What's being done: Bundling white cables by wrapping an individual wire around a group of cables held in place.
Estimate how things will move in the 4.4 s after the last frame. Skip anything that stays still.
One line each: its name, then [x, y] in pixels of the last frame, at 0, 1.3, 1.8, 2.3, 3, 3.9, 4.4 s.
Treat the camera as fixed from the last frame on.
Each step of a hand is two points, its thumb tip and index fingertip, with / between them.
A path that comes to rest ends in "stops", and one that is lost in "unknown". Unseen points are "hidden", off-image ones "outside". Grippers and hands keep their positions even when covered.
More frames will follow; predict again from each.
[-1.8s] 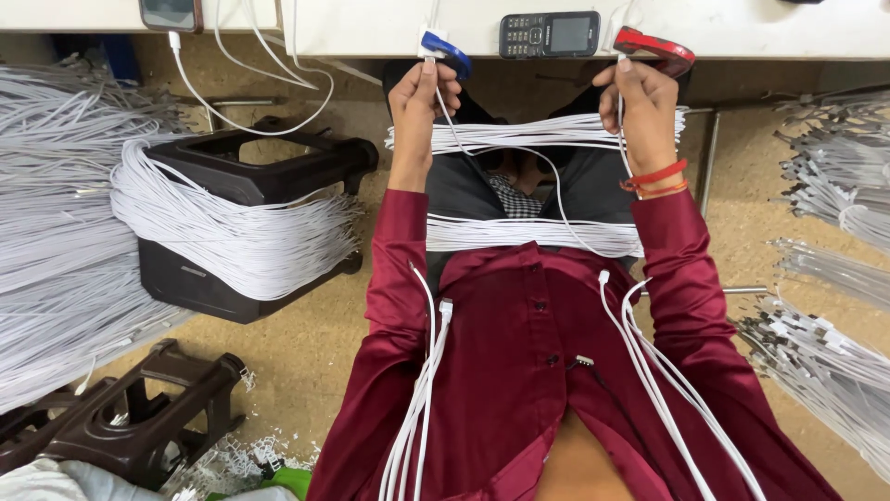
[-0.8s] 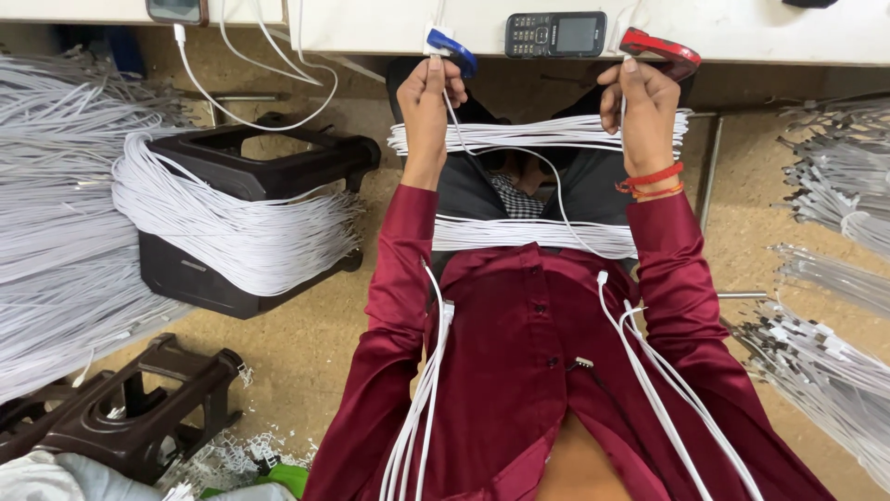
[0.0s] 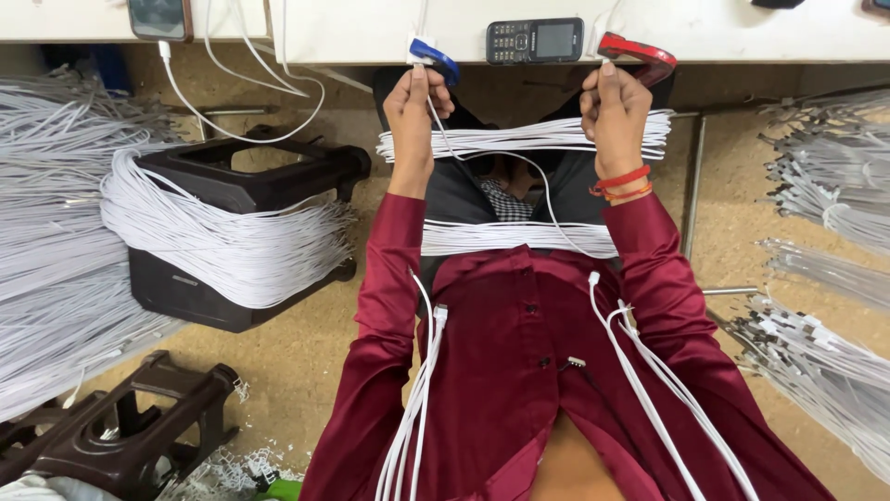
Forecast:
white USB cable: [553, 217] [554, 221] [362, 125] [293, 358] hidden hidden hidden
white USB cable: hidden hidden hidden hidden hidden [473, 208] [499, 189]
left hand: [418, 69]/[440, 83] [426, 96]/[444, 109] [221, 68]/[235, 86] [263, 197]/[271, 214] [468, 178]/[471, 181] [369, 203]/[385, 191] [266, 209]/[290, 203]
right hand: [611, 65]/[588, 90] [637, 121]/[619, 136] unknown

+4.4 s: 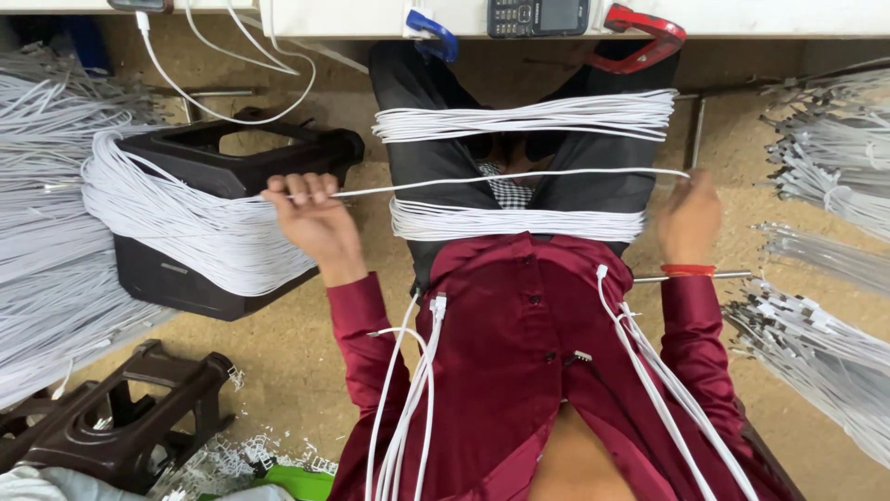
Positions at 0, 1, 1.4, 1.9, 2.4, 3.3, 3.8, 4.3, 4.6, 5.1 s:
white USB cable: [501, 177] [479, 203] [469, 205] [555, 190] [676, 174] [665, 173] stops
left hand: [259, 196]/[284, 190] [150, 255]/[183, 231] [134, 248]/[157, 201] [414, 89]/[452, 87] [429, 57]/[460, 63] [427, 45]/[438, 48] [420, 56]/[438, 63] [417, 45]/[446, 56] [414, 45]/[445, 55] [422, 50]/[443, 61]
right hand: [676, 181]/[683, 180] [657, 153]/[635, 154] [762, 181]/[755, 174] [770, 132]/[750, 123] [621, 118]/[608, 118] [598, 122]/[584, 124] [595, 122]/[581, 123] [590, 126]/[577, 128] stops

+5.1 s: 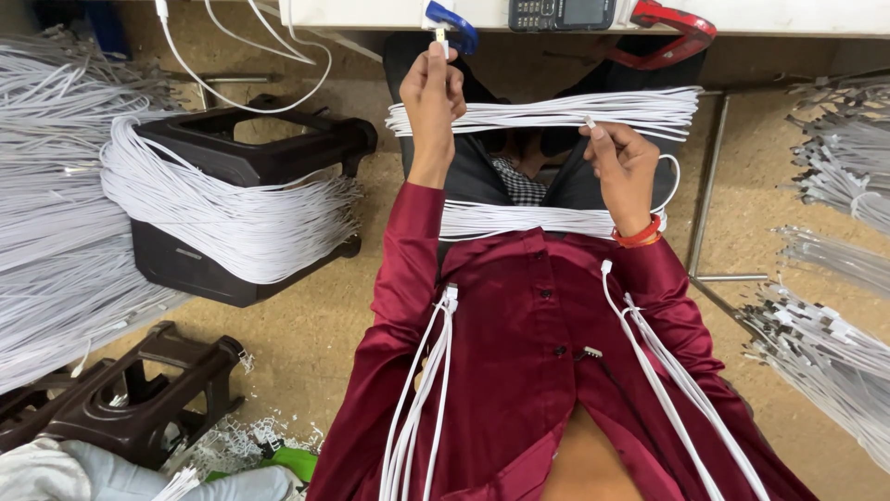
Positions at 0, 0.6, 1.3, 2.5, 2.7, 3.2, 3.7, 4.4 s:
right hand: [596, 130]/[583, 131] [594, 130]/[583, 134] [596, 62]/[582, 63] [587, 41]/[592, 50] [585, 43]/[592, 51] [581, 44]/[588, 46] [605, 39]/[577, 49] [601, 42]/[574, 48]

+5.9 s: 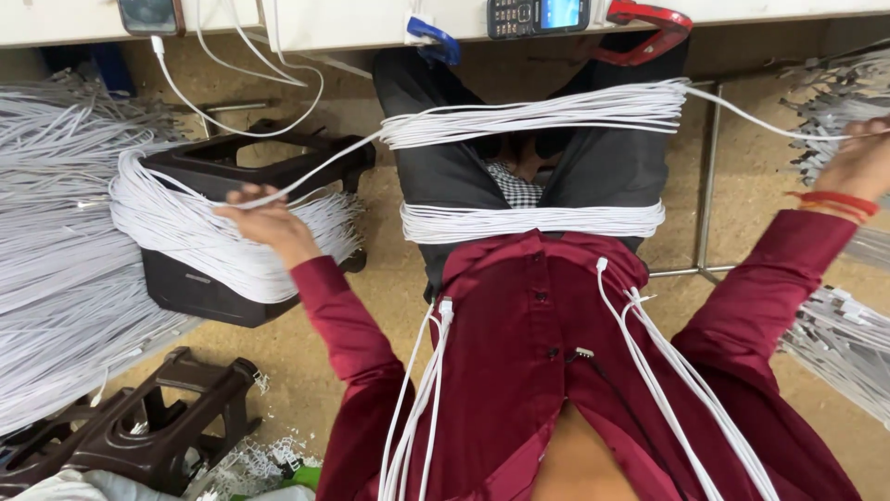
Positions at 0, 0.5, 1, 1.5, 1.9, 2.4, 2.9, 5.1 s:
white USB cable: [535, 104] [523, 89] [523, 89] [523, 89] [523, 89] [523, 89] hidden hidden
white USB cable: hidden hidden hidden hidden [503, 188] [538, 209] [511, 199] [293, 353]
left hand: [212, 210]/[239, 192] [358, 166]/[360, 164] [471, 171]/[480, 162] [497, 207]/[510, 207] [443, 192]/[474, 186] [401, 223]/[410, 212] [273, 206]/[290, 201] [306, 276]/[313, 293]

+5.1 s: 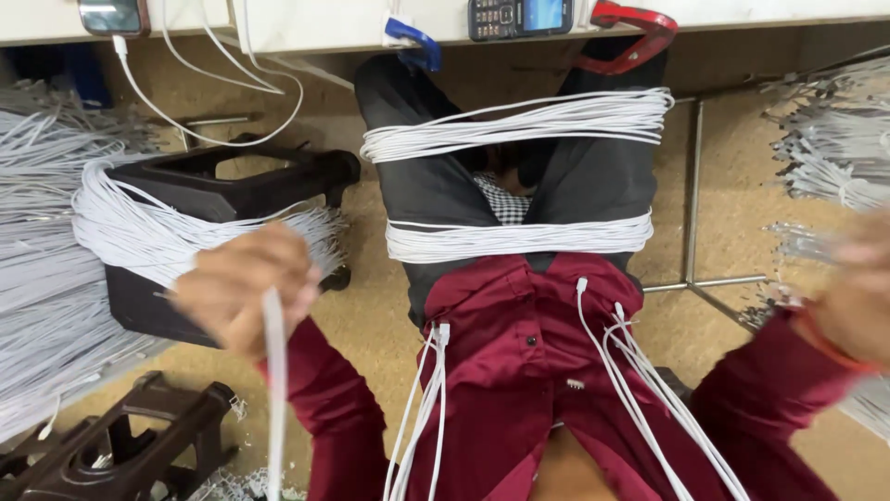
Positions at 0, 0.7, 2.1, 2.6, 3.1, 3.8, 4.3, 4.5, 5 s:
white USB cable: hidden hidden [542, 190] [523, 216] [531, 174] [479, 189] [480, 188] [480, 187] [483, 179]
left hand: [291, 294]/[297, 312] [474, 238]/[491, 227] [317, 201]/[338, 190] [230, 239]/[255, 227] [250, 194]/[281, 178] [397, 64]/[428, 80] [395, 59]/[430, 75] [378, 59]/[423, 77] [400, 59]/[421, 78]
right hand: [845, 241]/[796, 255] [537, 222]/[538, 218] [780, 169]/[767, 166] [842, 183]/[835, 193] [784, 153]/[775, 151] [543, 154]/[533, 153] [545, 162]/[535, 161] stops

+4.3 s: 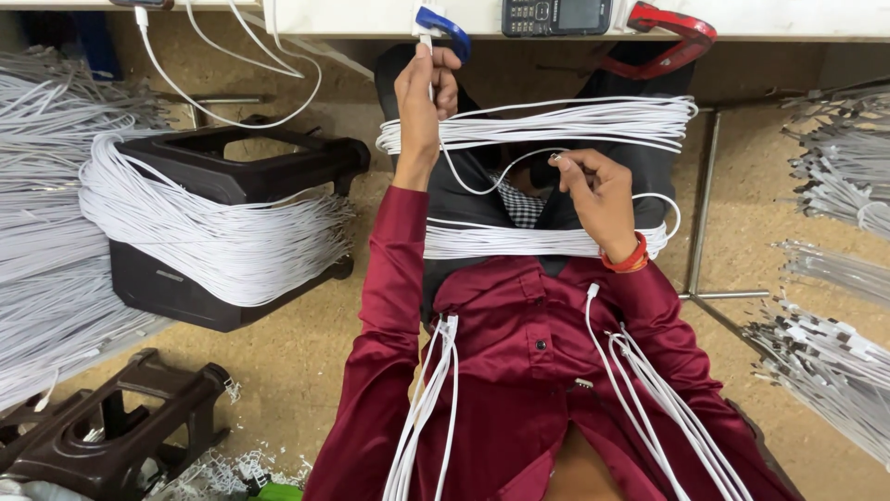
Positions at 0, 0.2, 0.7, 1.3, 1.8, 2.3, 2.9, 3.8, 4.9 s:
white USB cable: [496, 185] [497, 184] [500, 176] [508, 159] [518, 151] [518, 153] [555, 174] stops
left hand: [420, 49]/[454, 67] [403, 48]/[448, 69] [425, 49]/[445, 69] [418, 48]/[439, 71] [417, 41]/[441, 62] [419, 38]/[444, 53] [425, 39]/[446, 59] stops
right hand: [564, 162]/[554, 162] [564, 163]/[554, 162] [565, 161]/[554, 161] [564, 159]/[552, 160] [567, 157]/[551, 157] [572, 148]/[556, 147] [596, 56]/[579, 66] [589, 51]/[588, 56] [578, 46]/[588, 50]

